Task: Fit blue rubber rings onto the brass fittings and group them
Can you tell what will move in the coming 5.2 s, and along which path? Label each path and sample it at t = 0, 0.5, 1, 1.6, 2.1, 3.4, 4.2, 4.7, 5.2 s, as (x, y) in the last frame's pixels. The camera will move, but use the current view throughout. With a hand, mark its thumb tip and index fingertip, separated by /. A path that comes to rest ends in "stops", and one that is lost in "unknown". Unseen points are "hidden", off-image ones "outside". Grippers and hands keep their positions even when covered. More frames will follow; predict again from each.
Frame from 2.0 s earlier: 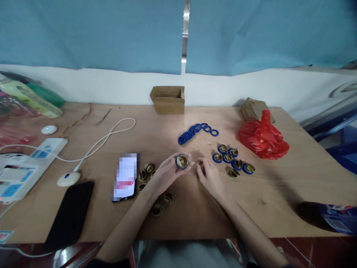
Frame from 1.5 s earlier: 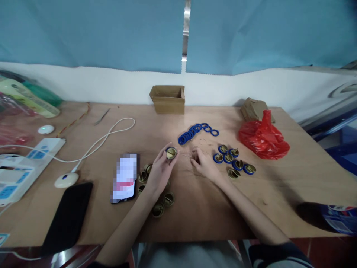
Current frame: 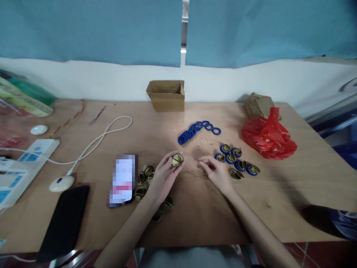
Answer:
brass fitting with blue ring: (177, 159) (182, 163) (187, 170) (185, 168) (188, 169) (190, 174) stops
left hand: (173, 157)/(176, 154) (181, 161)/(184, 156) (185, 163)/(191, 165) (183, 162)/(188, 162) (188, 168)/(191, 163) (197, 184)/(200, 168) (184, 181)/(196, 175) (185, 180)/(195, 177) (184, 178)/(195, 175)
right hand: (201, 162)/(199, 163) (204, 159)/(200, 164) (199, 163)/(198, 160) (198, 166)/(194, 164) (201, 166)/(199, 169) (193, 177)/(197, 180) (193, 183)/(189, 188) (192, 183)/(187, 183) (192, 180)/(193, 188)

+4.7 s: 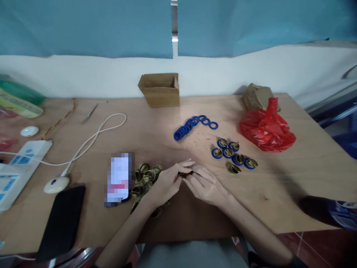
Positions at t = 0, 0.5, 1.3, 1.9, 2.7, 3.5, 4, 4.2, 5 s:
brass fitting with blue ring: (185, 173) (186, 172) (184, 169) (186, 172) (186, 168) (220, 165) (222, 164) (223, 164) (226, 163)
left hand: (181, 176)/(190, 173) (180, 174)/(190, 171) (187, 173)/(188, 161) (189, 177)/(191, 162) (186, 173)/(187, 163) (165, 164)/(166, 156) (158, 174)/(154, 170) (153, 176)/(152, 173) (182, 169)/(177, 162)
right hand: (187, 179)/(183, 179) (187, 176)/(188, 184) (192, 170)/(194, 164) (191, 170)/(194, 172) (193, 171)/(194, 166) (224, 162)/(225, 165) (202, 159)/(199, 158) (187, 143)/(185, 135) (191, 161)/(189, 150)

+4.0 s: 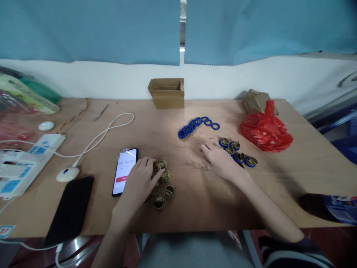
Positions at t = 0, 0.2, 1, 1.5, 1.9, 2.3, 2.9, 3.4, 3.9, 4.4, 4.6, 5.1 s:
brass fitting: hidden hidden (180, 157) (183, 160) (186, 159) (187, 159) (188, 159) (190, 159) (192, 160) (191, 162) stops
blue rubber ring: hidden hidden (194, 148) (188, 156) (186, 159) (187, 159) stops
left hand: (163, 167)/(159, 163) (159, 169)/(157, 166) (186, 161)/(181, 155) (191, 165)/(188, 156) (189, 165)/(187, 154) (189, 165)/(186, 150) (185, 159)/(185, 150) (189, 162)/(188, 152) (189, 165)/(191, 156) (188, 162)/(191, 157) (187, 160)/(191, 159) (185, 158)/(188, 159)
right hand: (204, 155)/(202, 155) (190, 140)/(189, 134) (195, 155)/(193, 143) (199, 167)/(188, 157) (193, 169)/(184, 161) (193, 168)/(186, 162) (194, 161)/(192, 156) (196, 160)/(192, 154) (198, 161)/(193, 155) (197, 161)/(191, 159) (196, 162)/(190, 160) (194, 161)/(189, 158)

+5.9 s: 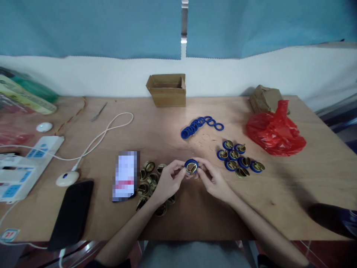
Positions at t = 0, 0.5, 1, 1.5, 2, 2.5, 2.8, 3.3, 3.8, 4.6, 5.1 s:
brass fitting: (191, 167) (190, 162) (192, 165) (180, 161) (178, 161) (179, 162) stops
blue rubber ring: (191, 166) (190, 164) (191, 163) (184, 161) (182, 160) (183, 162) stops
left hand: (189, 168)/(190, 168) (190, 170)/(190, 157) (194, 172)/(191, 165) (185, 163)/(180, 156) (181, 162)/(178, 157) (182, 164)/(179, 159) (182, 164)/(179, 159) (182, 163)/(180, 159) (182, 163)/(180, 159) (183, 164)/(181, 160) (183, 165)/(182, 161)
right hand: (197, 170)/(192, 161) (197, 168)/(194, 167) (197, 161)/(196, 161) (201, 158)/(199, 158) (192, 165)/(195, 167) (195, 165)/(201, 169) (191, 168)/(199, 166) (191, 168)/(197, 168) (199, 161)/(201, 166) (202, 168)/(199, 174) (197, 168)/(201, 167)

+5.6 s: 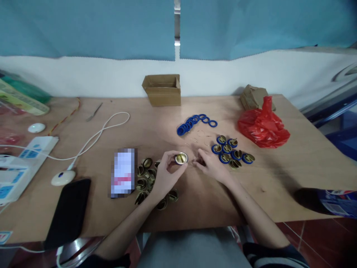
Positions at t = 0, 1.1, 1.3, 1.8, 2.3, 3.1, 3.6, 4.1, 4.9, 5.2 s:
brass fitting: (181, 158) (182, 158) (179, 157) (181, 158) (183, 162) (181, 166) (189, 166) (206, 158) (214, 157) (214, 157)
blue rubber ring: (181, 159) (183, 159) (180, 157) (181, 159) (182, 162) (185, 166) (187, 167) (205, 158) (213, 158) (213, 158)
left hand: (186, 163)/(180, 154) (186, 164)/(181, 155) (184, 162)/(178, 153) (185, 164)/(179, 152) (187, 167)/(184, 157) (188, 169)/(185, 162) (189, 172)/(192, 163) (188, 172)/(192, 172) (183, 166)/(188, 166) (165, 160)/(166, 154)
right hand: (195, 162)/(198, 161) (198, 162)/(200, 160) (197, 162)/(197, 160) (194, 160)/(194, 153) (193, 159)/(195, 163) (192, 161)/(194, 163) (192, 167)/(198, 172) (208, 155)/(210, 161) (199, 162)/(193, 161) (195, 165)/(188, 165)

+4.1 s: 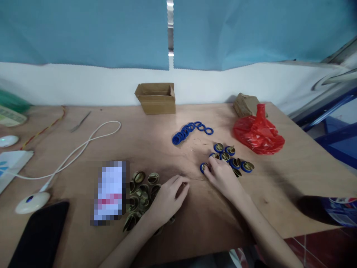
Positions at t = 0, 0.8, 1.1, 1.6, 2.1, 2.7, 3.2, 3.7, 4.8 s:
brass fitting: (205, 168) (213, 167) stops
blue rubber ring: (204, 168) (212, 168) stops
brass fitting: (153, 178) (153, 178) (153, 178) (157, 171) (183, 174) (185, 179) (185, 179) (185, 178) (186, 181)
left hand: (186, 185)/(190, 185) (180, 179)/(186, 179) (160, 173)/(161, 166) (158, 172)/(158, 175) (184, 180)/(187, 167) (188, 186)/(190, 173) (189, 187)/(190, 174) (185, 183)/(189, 175) (188, 187)/(189, 180)
right hand: (206, 165)/(209, 171) (197, 174)/(191, 173) (193, 177)/(186, 178) (192, 177)/(187, 180) (196, 178)/(194, 179) (195, 180)/(195, 178) (193, 183)/(193, 184) (190, 184)/(191, 186) (190, 187)/(193, 189)

